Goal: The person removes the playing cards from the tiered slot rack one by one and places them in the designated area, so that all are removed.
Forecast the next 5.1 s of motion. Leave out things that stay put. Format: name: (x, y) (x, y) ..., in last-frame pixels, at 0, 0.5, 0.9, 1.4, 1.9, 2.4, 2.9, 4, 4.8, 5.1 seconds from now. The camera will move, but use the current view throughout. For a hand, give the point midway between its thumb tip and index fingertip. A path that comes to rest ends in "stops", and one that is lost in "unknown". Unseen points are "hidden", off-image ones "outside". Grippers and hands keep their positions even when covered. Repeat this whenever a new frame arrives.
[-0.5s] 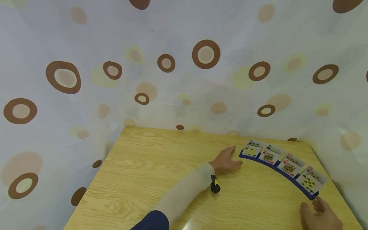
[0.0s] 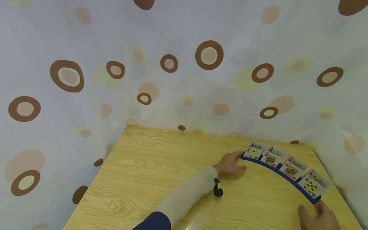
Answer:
blue curved card rack: (282, 174) (282, 174) (277, 173) (265, 170) (252, 168) (240, 166) (231, 165) (216, 165) stops
seven of spades card: (311, 186) (311, 186) (306, 184) (291, 178) (276, 172) (265, 170) (255, 169) (240, 166) stops
jack of hearts card: (292, 171) (292, 171) (286, 170) (272, 166) (258, 163) (247, 161) (237, 161) (223, 160) stops
queen of hearts card: (271, 160) (271, 160) (265, 159) (253, 157) (239, 156) (227, 157) (219, 157) (205, 157) (203, 157) (202, 157)
black two playing card: (253, 153) (253, 153) (247, 154) (235, 155) (222, 155) (211, 157) (202, 158) (189, 159) stops
left hand: (246, 157) (246, 159) (240, 160) (229, 160) (216, 157) (207, 160) (199, 161) (186, 163) stops
right hand: (310, 201) (312, 202) (307, 200) (294, 194) (281, 184) (270, 181) (261, 179) (247, 179) stops

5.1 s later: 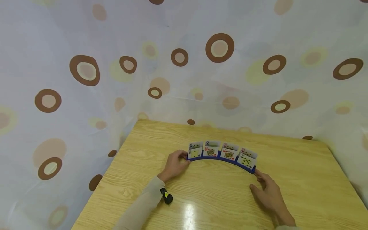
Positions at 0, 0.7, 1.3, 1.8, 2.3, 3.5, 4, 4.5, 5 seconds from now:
seven of spades card: (247, 161) (245, 161) (245, 161) (245, 161) (242, 164) (222, 182) stops
right hand: (254, 175) (252, 173) (252, 166) (253, 165) (250, 167) (232, 184) (232, 184) (234, 181) (236, 168)

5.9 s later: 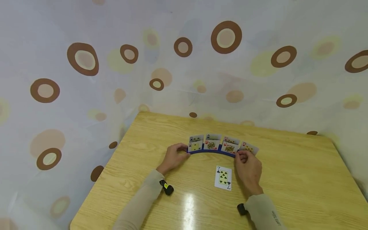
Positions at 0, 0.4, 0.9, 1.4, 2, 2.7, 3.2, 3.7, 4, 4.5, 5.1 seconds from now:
jack of hearts card: (229, 148) (229, 148) (229, 150) (231, 153) (237, 158) (241, 165) (243, 174) (246, 181) stops
right hand: (240, 152) (238, 151) (238, 151) (240, 155) (245, 161) (248, 169) (251, 176) (254, 182) (253, 181) (250, 182) (253, 178)

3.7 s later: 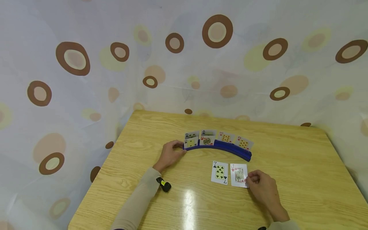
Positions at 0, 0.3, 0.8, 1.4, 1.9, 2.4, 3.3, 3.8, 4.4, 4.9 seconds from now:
right hand: (249, 176) (249, 175) (246, 176) (249, 172) (245, 161) (237, 152) (225, 141) (223, 140) (218, 140) (217, 140)

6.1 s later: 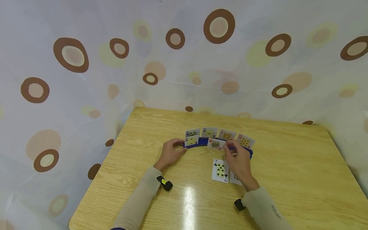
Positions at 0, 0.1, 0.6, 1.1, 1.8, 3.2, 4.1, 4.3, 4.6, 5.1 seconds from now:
queen of hearts card: (216, 144) (216, 146) (226, 150) (240, 156) (250, 166) (256, 176) stops
right hand: (227, 144) (228, 146) (238, 150) (250, 155) (260, 164) (266, 173) (263, 169) (260, 167) (252, 162) (235, 153)

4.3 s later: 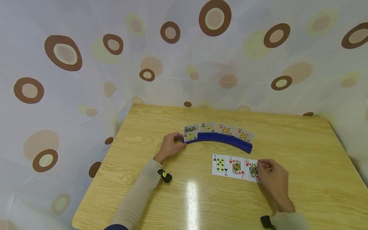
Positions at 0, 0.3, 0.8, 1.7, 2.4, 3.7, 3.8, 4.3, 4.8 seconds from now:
right hand: (260, 161) (252, 157) (235, 148) (215, 140) (206, 135) (201, 135) (201, 135) (201, 136) (208, 136)

